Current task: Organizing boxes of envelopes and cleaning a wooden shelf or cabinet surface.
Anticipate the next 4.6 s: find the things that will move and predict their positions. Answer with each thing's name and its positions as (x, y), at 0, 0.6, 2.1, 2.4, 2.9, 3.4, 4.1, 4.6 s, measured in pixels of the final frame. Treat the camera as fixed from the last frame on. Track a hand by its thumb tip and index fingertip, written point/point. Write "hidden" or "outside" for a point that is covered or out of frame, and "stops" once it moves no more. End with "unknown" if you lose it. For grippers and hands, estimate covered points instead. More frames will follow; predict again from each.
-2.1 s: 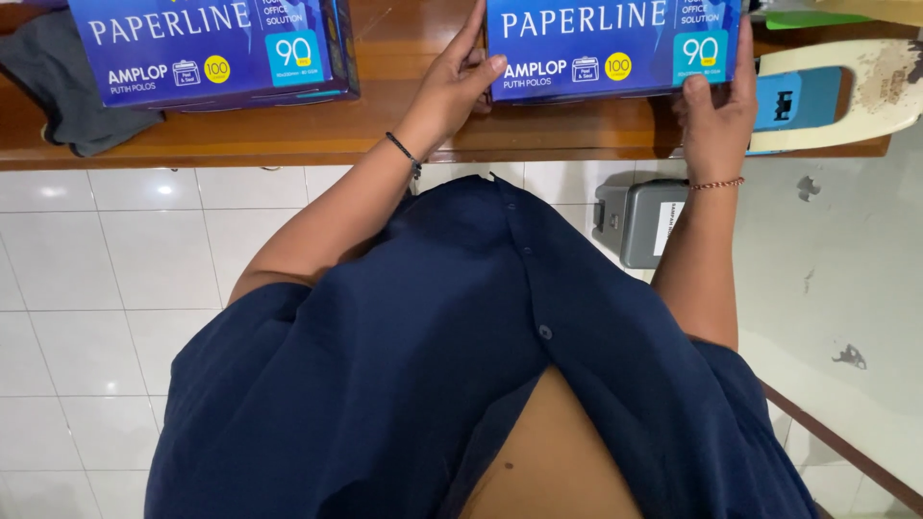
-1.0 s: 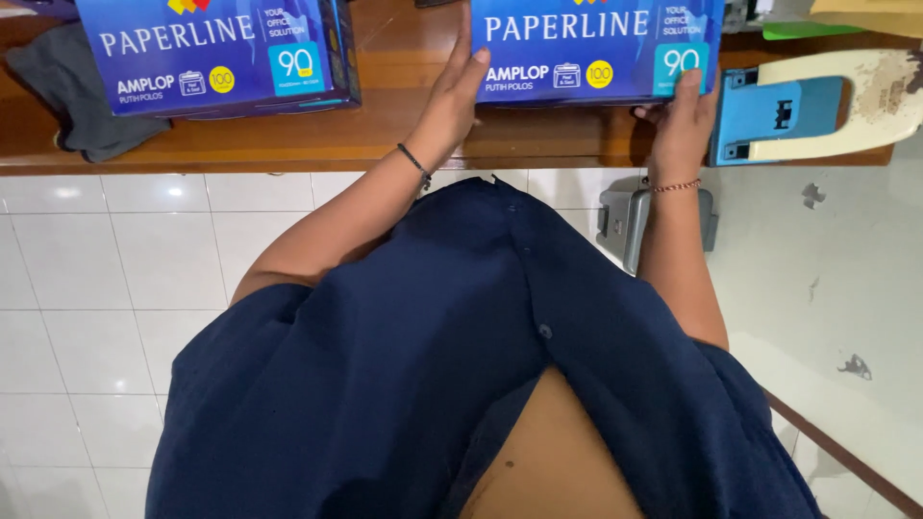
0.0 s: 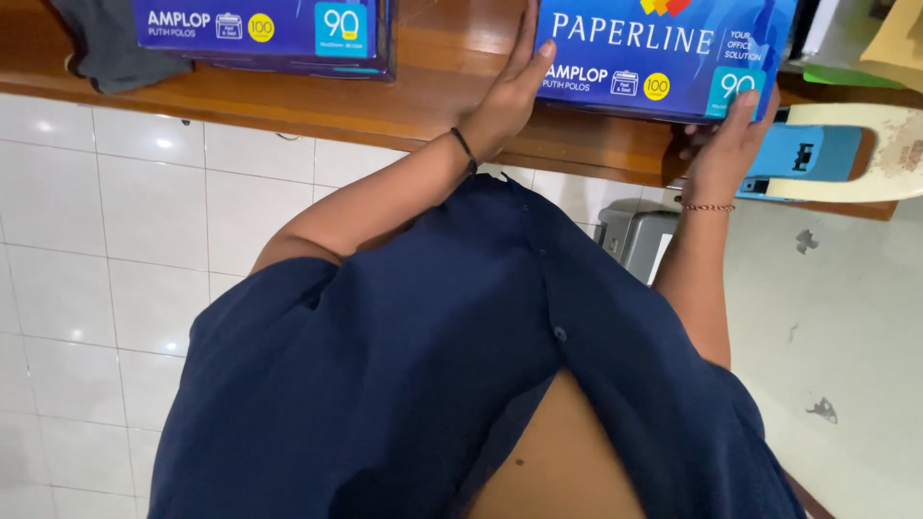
blue Paperline envelope box: (656, 52) (664, 41) (589, 53) stops
gray cleaning cloth: (115, 46) (115, 46) (136, 34) (104, 66) (163, 121) (325, 161) (356, 139) (374, 126)
left hand: (547, 45)/outside (554, 32)/outside (140, 48)/(98, 7) (103, 81)/(88, 41) (163, 139)/(184, 118) (366, 199)/(367, 109) (343, 166)/(311, 108) (284, 137)/(273, 101)
right hand: (754, 92)/(766, 71) (768, 82)/(775, 50) (348, 136)/(351, 129) (272, 140)/(268, 128) (278, 171)/(271, 160) (368, 181)/(401, 122) unknown

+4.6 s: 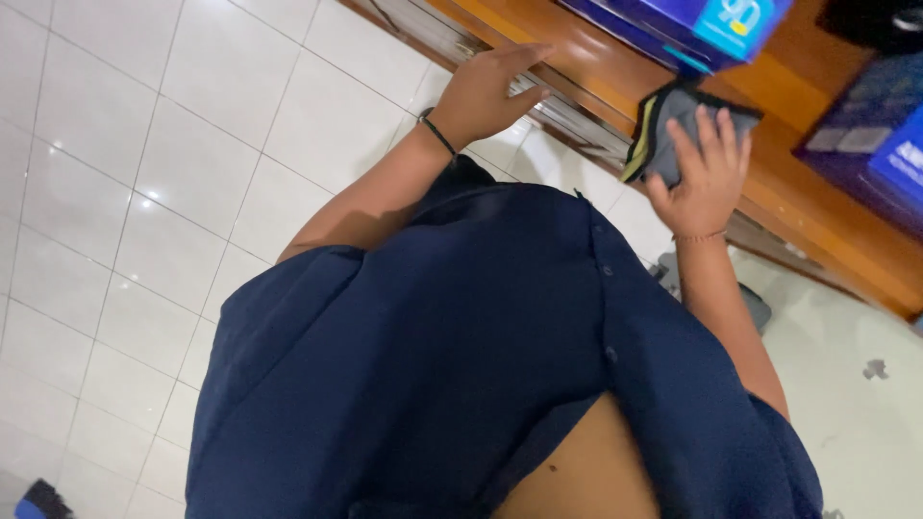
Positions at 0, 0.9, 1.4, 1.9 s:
gray cleaning cloth: (681, 133) outside outside outside
left hand: (545, 91)/(553, 49) outside outside outside
right hand: (653, 164)/(668, 122) outside outside outside

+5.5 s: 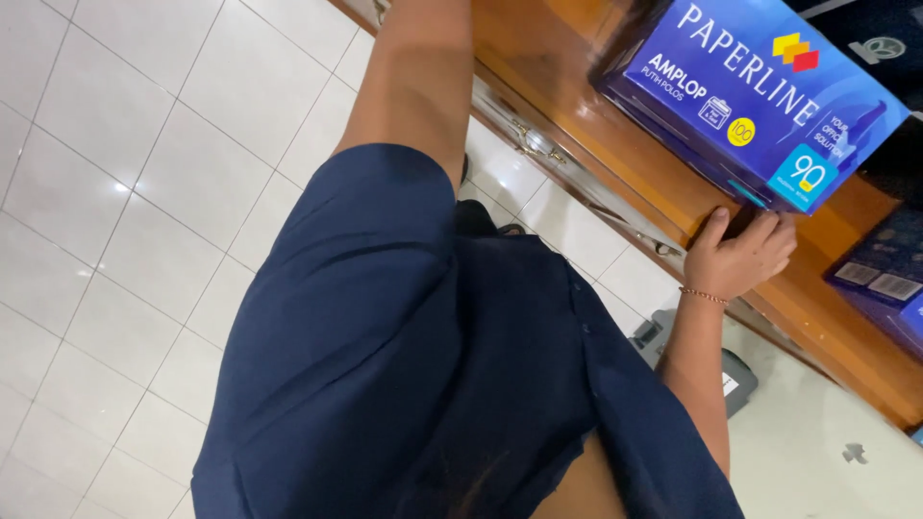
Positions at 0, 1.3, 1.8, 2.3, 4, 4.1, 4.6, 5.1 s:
right hand: (730, 208)/(761, 216) (732, 206)/(761, 210) (735, 210)/(767, 210) (739, 193)/(770, 197) (728, 203)/(754, 203) (727, 206)/(748, 207) (730, 207)/(751, 208) (788, 225)/(783, 213)

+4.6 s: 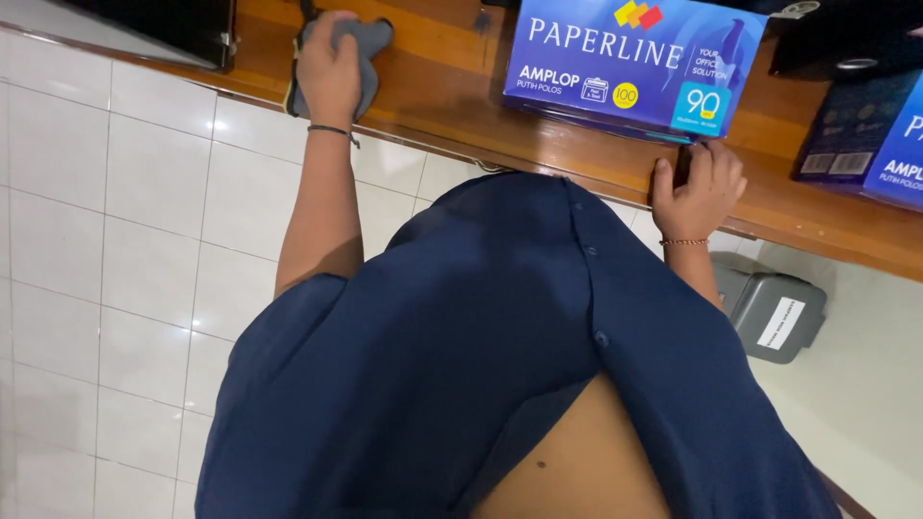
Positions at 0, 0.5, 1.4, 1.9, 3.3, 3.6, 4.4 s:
blue Paperline envelope box: (632, 61) (624, 67) (627, 69) (624, 80) (881, 205) outside outside
gray cleaning cloth: (339, 65) (289, 56) (296, 61) stops
left hand: (345, 42)/(356, 19) (359, 24)/outside (516, 33)/(531, 9) (524, 68)/(504, 21) (729, 246)/(749, 121) (809, 254)/(856, 120) (831, 211)/(898, 116)
right hand: (666, 159)/(686, 152) (727, 153)/(720, 143) (720, 115)/(712, 73) (696, 132)/(720, 88) outside outside outside

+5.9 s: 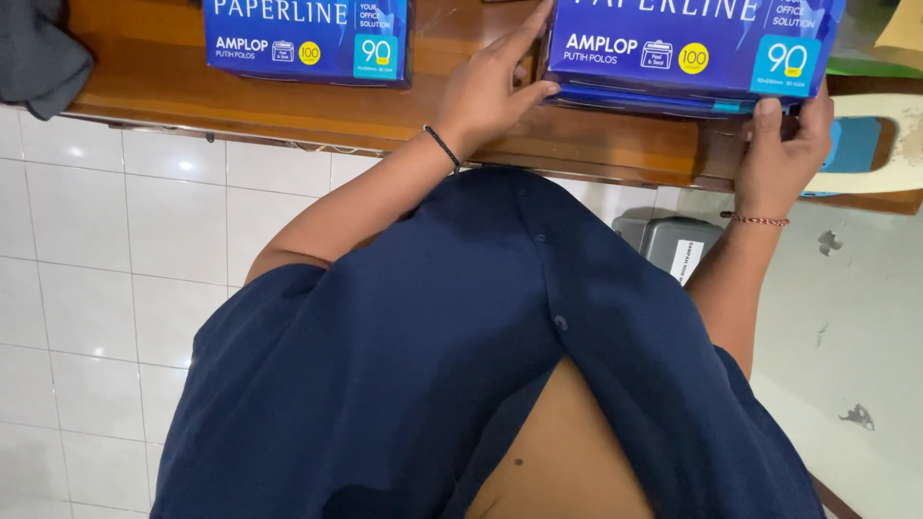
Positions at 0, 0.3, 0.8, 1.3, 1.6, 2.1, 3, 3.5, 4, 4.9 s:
blue Paperline envelope box: (671, 105) (672, 103) (653, 96) stops
blue Paperline envelope box: (692, 36) (693, 35) (633, 27) stops
blue Paperline envelope box: (306, 35) (306, 35) (306, 35) (306, 35) (332, 33) (358, 28) (341, 107) (345, 104) (644, 70) (724, 4)
left hand: (557, 85)/(543, 3) (556, 93)/(544, 6) (521, 139)/(526, 67) (328, 76)/(341, 43) (180, 17)/(179, 2) (235, 20)/(246, 3) (232, 111)/(236, 90) (228, 125)/(215, 77) (466, 98)/(455, 1) (559, 24)/outside
right hand: (771, 95)/(801, 61) (766, 97)/(776, 101) (710, 128)/(766, 103) (507, 173)/(506, 156) (430, 114)/(445, 75) (405, 63)/(435, 47) (392, 136)/(417, 121) (424, 140)/(444, 118) (789, 153)/(786, 101) (878, 71)/(838, 107)

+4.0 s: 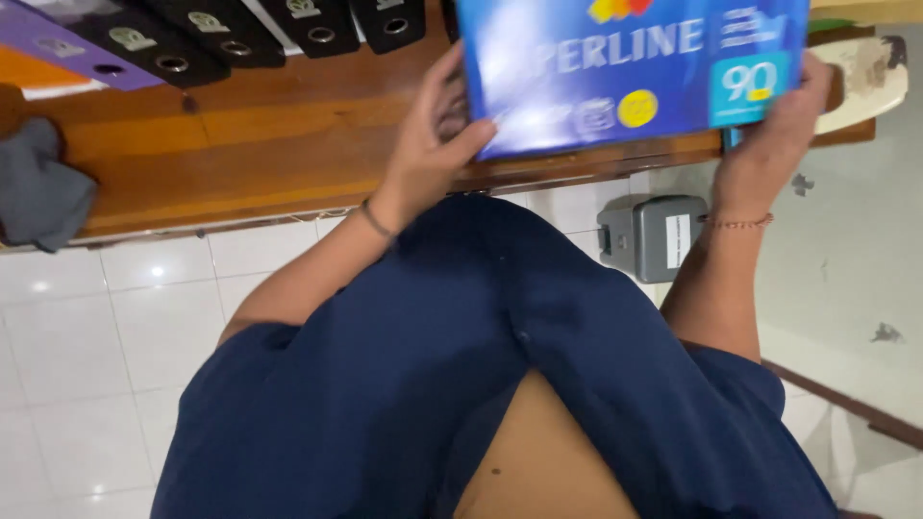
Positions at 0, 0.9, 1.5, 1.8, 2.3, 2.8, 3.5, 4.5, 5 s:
blue Paperline envelope box: (635, 65) outside (621, 18) stops
gray cleaning cloth: (43, 187) (43, 187) (95, 168) (120, 158) (163, 141) (289, 134) (329, 129) (421, 44) (430, 40)
left hand: (491, 125)/(460, 47) (550, 45)/outside (449, 110)/(446, 72) (219, 133)/(188, 112) (216, 184)/(176, 149) (189, 183)/(162, 147) (193, 184)/(182, 160) (194, 175)/(172, 153) (190, 176)/(170, 153)
right hand: (797, 98)/(769, 60) (821, 20)/(793, 59) (717, 142)/(704, 112) (493, 189)/(490, 174) (276, 230)/(269, 199) (296, 161)/(304, 122) (341, 155)/(335, 112) (438, 51)/(467, 2) (430, 67)/(454, 15)

